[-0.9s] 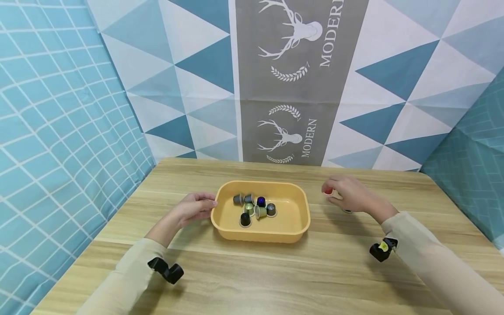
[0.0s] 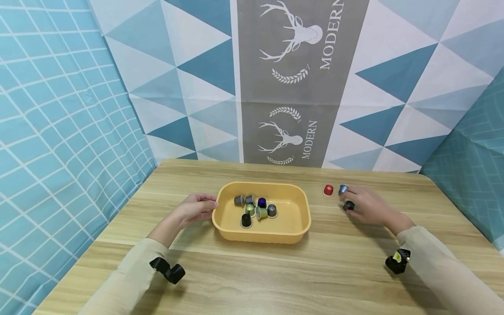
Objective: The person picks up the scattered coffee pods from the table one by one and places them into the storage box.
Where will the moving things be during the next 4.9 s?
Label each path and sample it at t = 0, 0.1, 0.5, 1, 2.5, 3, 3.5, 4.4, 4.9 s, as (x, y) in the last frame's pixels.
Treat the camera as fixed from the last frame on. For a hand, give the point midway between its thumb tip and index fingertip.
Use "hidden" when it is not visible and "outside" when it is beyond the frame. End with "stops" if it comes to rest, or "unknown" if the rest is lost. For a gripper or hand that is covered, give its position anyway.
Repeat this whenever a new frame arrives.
dark gray coffee pod: (349, 206) (349, 206) (349, 207) (345, 204) (324, 190) (308, 184) (293, 180) (262, 183) (259, 208)
right hand: (341, 208) (342, 209) (344, 210) (340, 207) (319, 195) (302, 186) (287, 183) (256, 185) (253, 197)

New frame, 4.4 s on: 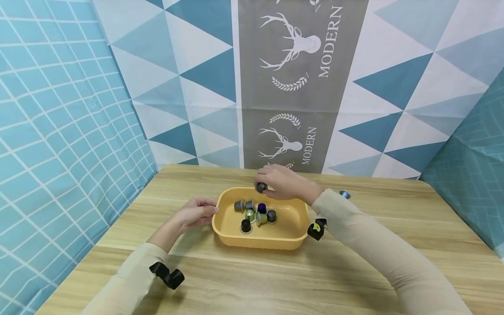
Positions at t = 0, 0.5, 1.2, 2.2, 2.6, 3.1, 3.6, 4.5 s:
dark gray coffee pod: (261, 187) (259, 213) (258, 218) stops
right hand: (256, 189) (252, 202) (254, 213) (283, 196) (300, 192) (312, 194) (320, 195) (323, 199)

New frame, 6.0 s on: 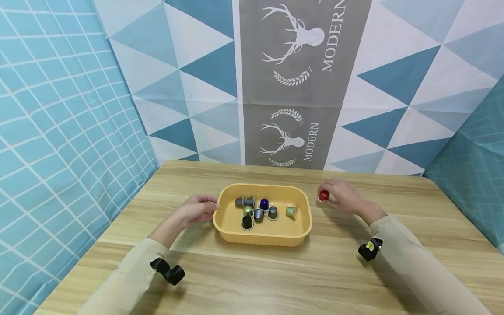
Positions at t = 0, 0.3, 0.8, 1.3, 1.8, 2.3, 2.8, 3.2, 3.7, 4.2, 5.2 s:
red coffee pod: (324, 195) (322, 195) (321, 192) (316, 188) (304, 186) (288, 184) (273, 183) (262, 189) (255, 204) (253, 216) (254, 228)
right hand: (318, 199) (317, 199) (315, 196) (310, 192) (298, 190) (281, 188) (267, 188) (255, 193) (249, 208) (248, 219) (256, 214)

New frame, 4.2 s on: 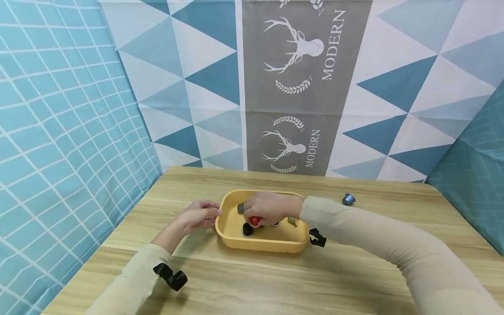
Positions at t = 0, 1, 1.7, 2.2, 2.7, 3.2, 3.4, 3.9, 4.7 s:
red coffee pod: (255, 220) (256, 233) stops
right hand: (250, 224) (258, 218) (283, 215) (302, 212) (323, 203) (336, 197) (339, 197) (343, 197) (342, 201)

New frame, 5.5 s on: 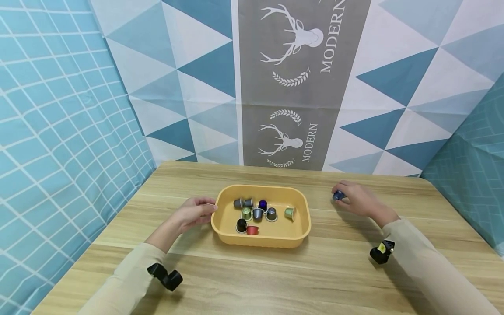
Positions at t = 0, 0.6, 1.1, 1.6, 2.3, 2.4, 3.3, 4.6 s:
light blue coffee pod: (338, 195) (333, 195) (330, 194) (327, 195) (321, 193) (319, 193) (299, 190) (265, 193)
right hand: (332, 198) (327, 198) (323, 198) (320, 198) (314, 197) (313, 197) (292, 194) (258, 200)

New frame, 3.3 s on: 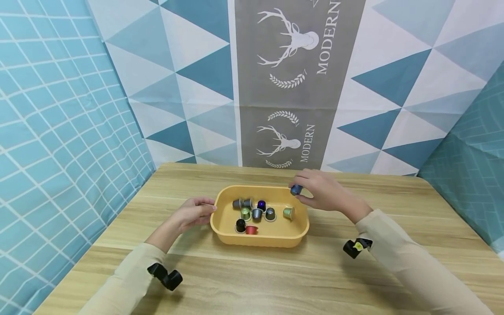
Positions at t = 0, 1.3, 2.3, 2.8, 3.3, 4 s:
light blue coffee pod: (296, 190) (263, 193) (265, 224) (264, 223) (262, 225) (265, 223)
right hand: (289, 194) (256, 199) (260, 229) (260, 229) (258, 229) (263, 222)

